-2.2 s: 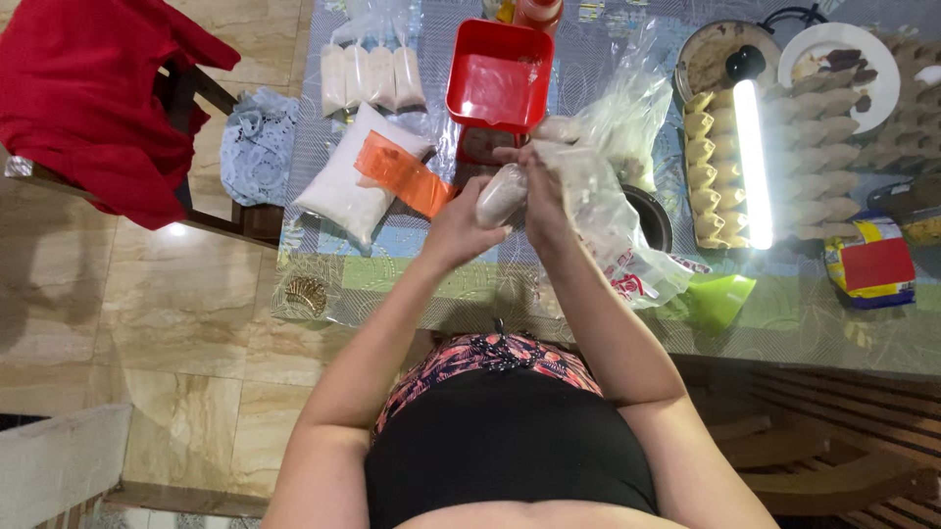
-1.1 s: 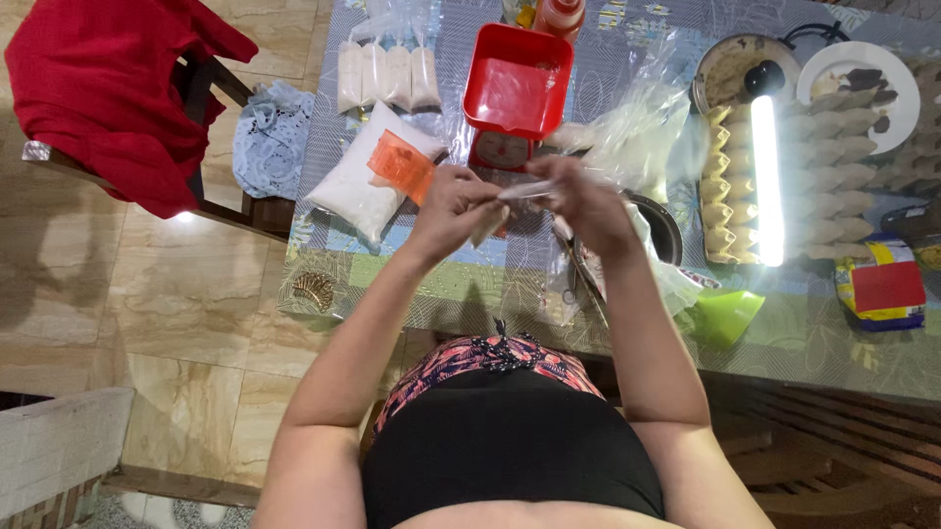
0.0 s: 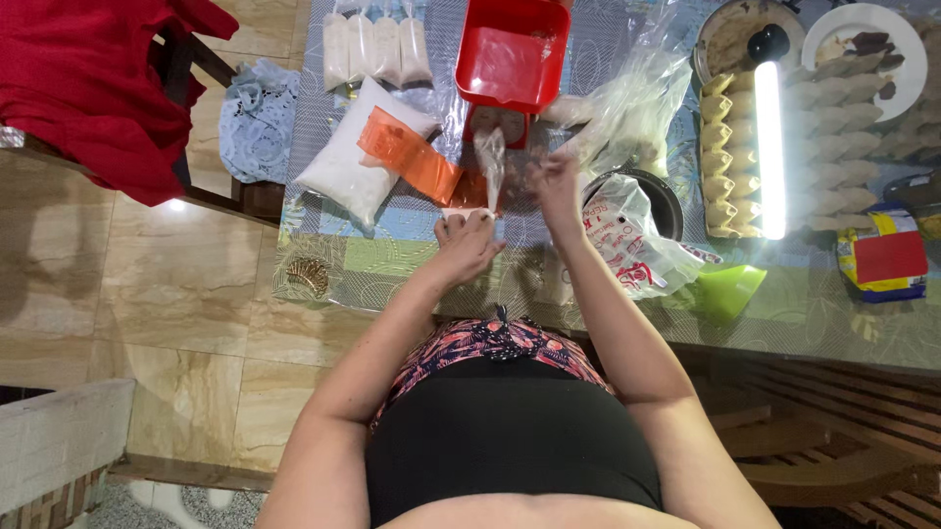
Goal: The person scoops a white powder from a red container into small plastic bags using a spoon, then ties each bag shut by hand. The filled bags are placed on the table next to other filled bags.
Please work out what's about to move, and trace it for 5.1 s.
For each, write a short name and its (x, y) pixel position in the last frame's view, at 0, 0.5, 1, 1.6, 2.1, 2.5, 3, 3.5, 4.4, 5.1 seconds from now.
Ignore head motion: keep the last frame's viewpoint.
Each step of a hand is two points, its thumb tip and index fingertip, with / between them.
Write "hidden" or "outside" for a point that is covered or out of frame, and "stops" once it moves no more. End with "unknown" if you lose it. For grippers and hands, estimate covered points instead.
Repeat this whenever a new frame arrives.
small clear bag of white powder: (469, 216) (480, 223) (494, 227) (488, 232) (493, 241) (476, 237) (470, 221) (462, 201) (383, 16) (417, 20)
left hand: (505, 245)/(494, 227) (498, 260)/(489, 236) (492, 233)/(504, 221) (494, 233)/(494, 234) (481, 235)/(487, 242) (468, 218)/(478, 228) (462, 187)/(459, 212) (433, 127)/(449, 142) (295, 165)/(296, 154) (380, 164)/(387, 160)
right hand: (521, 173)/(527, 170) (495, 218)/(505, 219) (507, 220)/(507, 220) (503, 227)/(506, 227) (506, 227)/(510, 227) (482, 237)/(477, 229) (477, 236)/(470, 239) (469, 228)/(465, 235) (404, 63)/(418, 37) (428, 191)/(428, 181)

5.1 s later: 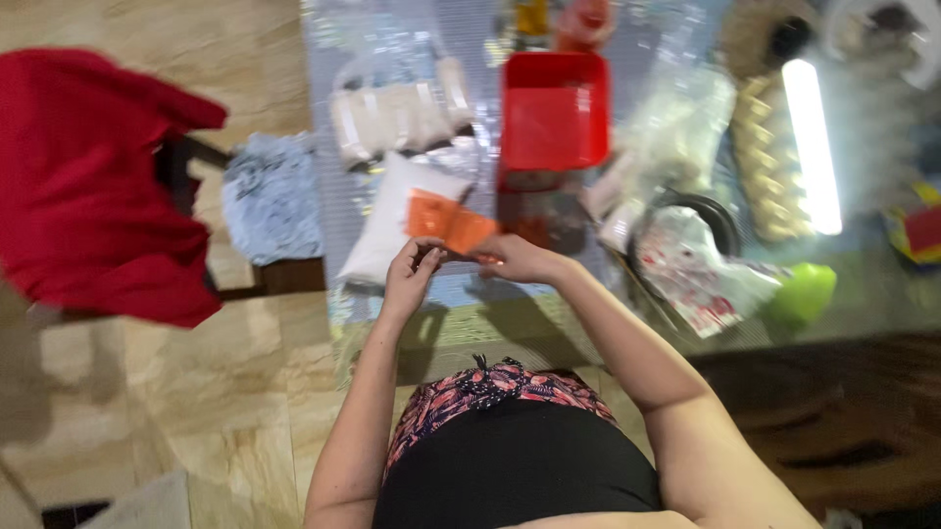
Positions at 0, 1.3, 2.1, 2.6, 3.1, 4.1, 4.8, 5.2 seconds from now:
small clear bag of white powder: hidden (570, 56) (499, 82) (510, 75) (498, 88) stops
white plastic bag with red print: (694, 272) (694, 272) (694, 272) (694, 272) (694, 272) (709, 281) (699, 283) (727, 293)
left hand: (435, 250)/(440, 243) (502, 267)/(507, 261) (491, 275)/(495, 269) (485, 280)/(489, 273) (515, 293)/(517, 285) (715, 350)/(714, 336) (692, 306)/(703, 283) (703, 312)/(726, 286)
right hand: (485, 263)/(480, 249) outside/(654, 10) (552, 84)/(563, 66) (611, 140)/(598, 118) (534, 311)/(523, 299) (715, 304)/(730, 303) (692, 292)/(691, 300) (756, 301)/(747, 307)

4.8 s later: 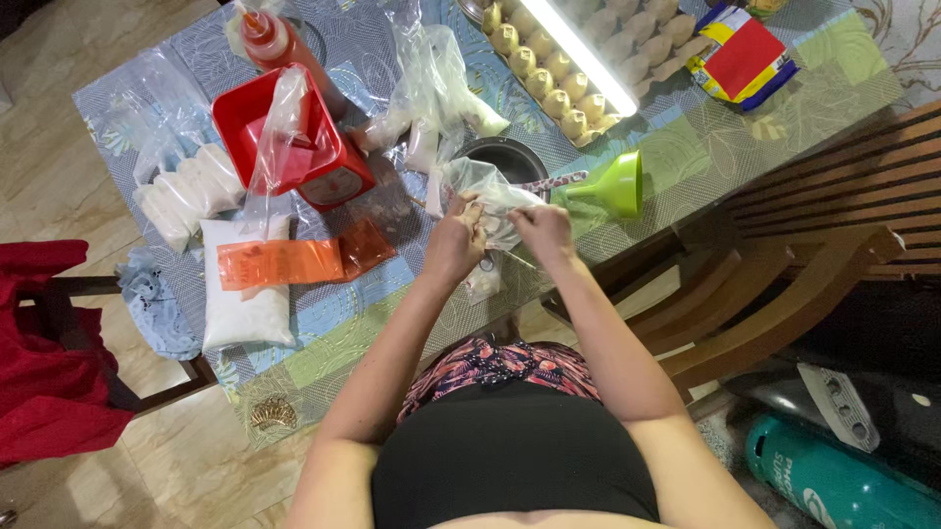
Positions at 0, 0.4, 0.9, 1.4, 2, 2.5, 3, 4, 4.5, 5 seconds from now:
small clear bag of white powder: (287, 106) (287, 106) (287, 106) (287, 106) (287, 106) (287, 106) (287, 106) (307, 106) (302, 101) (299, 102)
white plastic bag with red print: (493, 203) (502, 201) (500, 205) (493, 209) (503, 221) (479, 230) (425, 246) stops
metal spoon: hidden hidden (552, 211) (528, 217) (543, 225) (563, 215) (576, 179) outside outside outside
left hand: (479, 228)/(482, 202) (479, 230)/(490, 196) (476, 232)/(488, 200) (472, 238)/(483, 210) (469, 234)/(483, 201) (479, 222)/(481, 200) (295, 277)/(294, 272) outside outside (273, 23)/outside
right hand: (511, 213)/(518, 221) (550, 196)/(549, 206) (554, 204)/(546, 205) (543, 212)/(535, 214) (572, 216)/(566, 217) (598, 203)/(596, 205) (644, 152)/(641, 159) outside outside outside

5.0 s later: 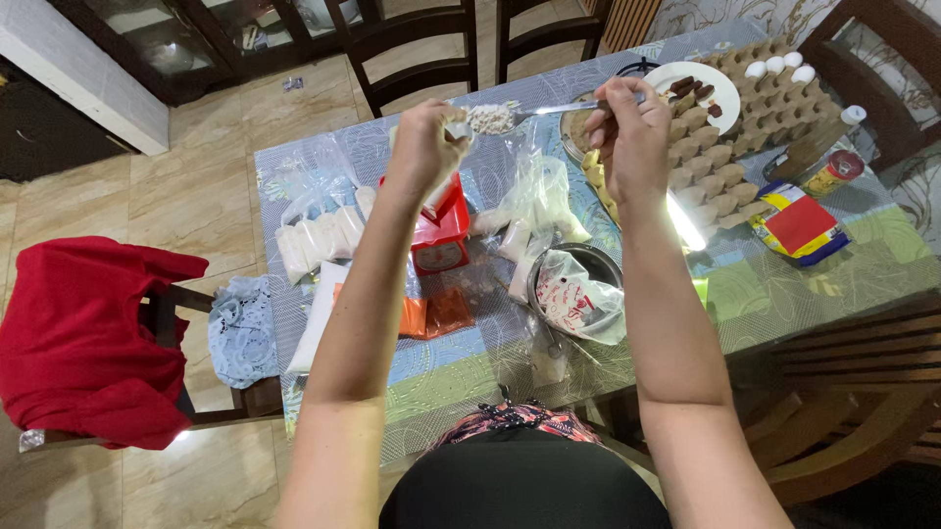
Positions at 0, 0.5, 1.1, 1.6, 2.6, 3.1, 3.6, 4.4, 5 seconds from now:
metal spoon: (544, 110) (543, 125) (467, 104) (425, 88) (567, 148) (621, 248) (644, 284) (650, 320) (609, 318)
left hand: (467, 138)/(469, 113) (473, 150)/(475, 116) (457, 122)/(461, 101) (412, 84)/(409, 65) (397, 228)/(398, 209) (384, 312)/(382, 286) (436, 362)/(443, 343) (529, 348)/(531, 334) (542, 357)/(544, 346)
right hand: (618, 84)/(610, 90) (601, 101)/(592, 109) (464, 87)/(466, 93) (421, 69)/(426, 69) (638, 137)/(632, 150) (684, 259)/(675, 263) (704, 294)/(689, 292) (685, 318)/(673, 317) (625, 314)/(615, 314)

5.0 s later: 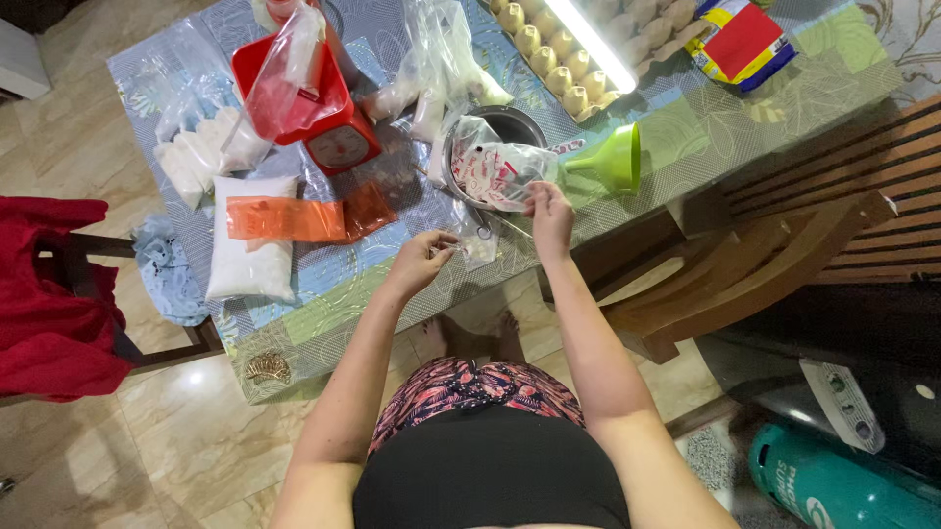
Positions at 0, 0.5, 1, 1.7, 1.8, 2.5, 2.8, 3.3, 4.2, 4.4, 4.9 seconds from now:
small clear bag of white powder: (298, 51) (298, 51) (298, 51) (298, 51) (298, 51) (298, 51) (298, 51) (287, 66) (270, 64) (277, 58) (291, 37)
metal spoon: (522, 195) (515, 212) (544, 207) (550, 211) (553, 213) (579, 210) (517, 187) (305, 147) (249, 110) (256, 82) (260, 67)
left hand: (452, 252)/(455, 239) (454, 251)/(456, 240) (459, 251)/(462, 241) (458, 254)/(461, 242) (458, 253)/(460, 241) (279, 184)/(273, 172) (242, 171)/(228, 157) (208, 137)/(203, 120) (214, 101)/(205, 92) (218, 65)/(223, 55) (253, 80)/(276, 57)
right hand: (537, 187)/(529, 189) (527, 198)/(518, 201) (574, 205)/(561, 208) (583, 210)/(572, 215) (590, 212)/(578, 215) (648, 206)/(635, 213) (611, 179)/(596, 188) (441, 113)/(430, 129) (388, 53)/(381, 76) (406, 28)/(395, 56) (377, 31)/(380, 55)

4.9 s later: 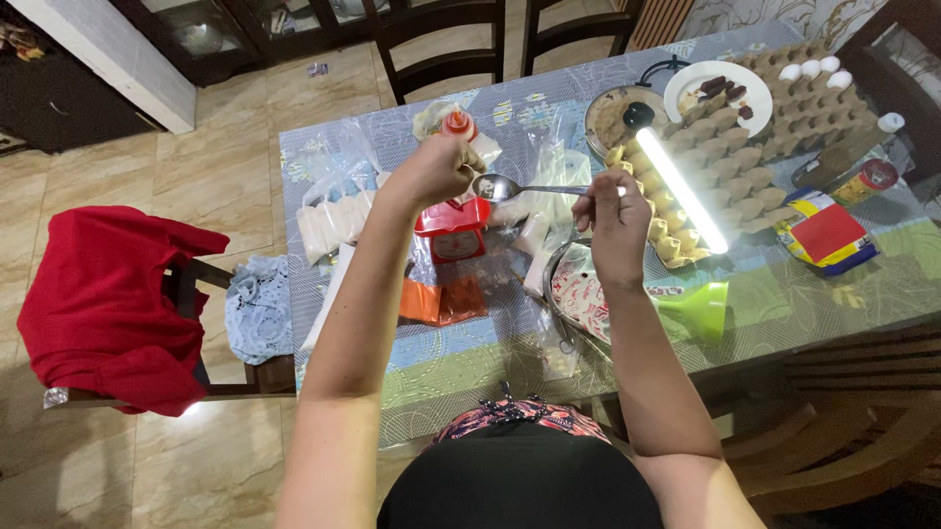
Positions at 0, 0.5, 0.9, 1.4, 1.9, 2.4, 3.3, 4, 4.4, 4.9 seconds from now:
small clear bag of white powder: (479, 151) (477, 161) (458, 173) (453, 174) (448, 175) (444, 174) (400, 265) (392, 255) (371, 242) hidden
small clear bag of white powder: (310, 234) (310, 234) (310, 234) (310, 234) (310, 234) (310, 234) (310, 234) (321, 234) (296, 245) (313, 258)
metal spoon: (541, 188) (514, 175) (590, 242) (657, 302) (631, 320) (631, 320) (631, 320) (631, 320) (631, 320) hidden
left hand: (462, 179)/(483, 167) (482, 168)/(500, 159) (460, 130)/(477, 119) (457, 148)/(475, 133) (430, 67)/(432, 50) (330, 7)/outside (338, 238)/(335, 229) (339, 253)/(309, 242) (315, 263)/(320, 249) (295, 246)/(327, 224)
right hand: (605, 177)/(590, 191) (535, 162)/(531, 170) (547, 183)/(547, 176) (722, 273)/(708, 273) (635, 229)/(643, 222) (393, 22)/(388, 28) (373, 210)/(384, 217) (387, 199)/(384, 213) (350, 174)/(355, 193) unknown

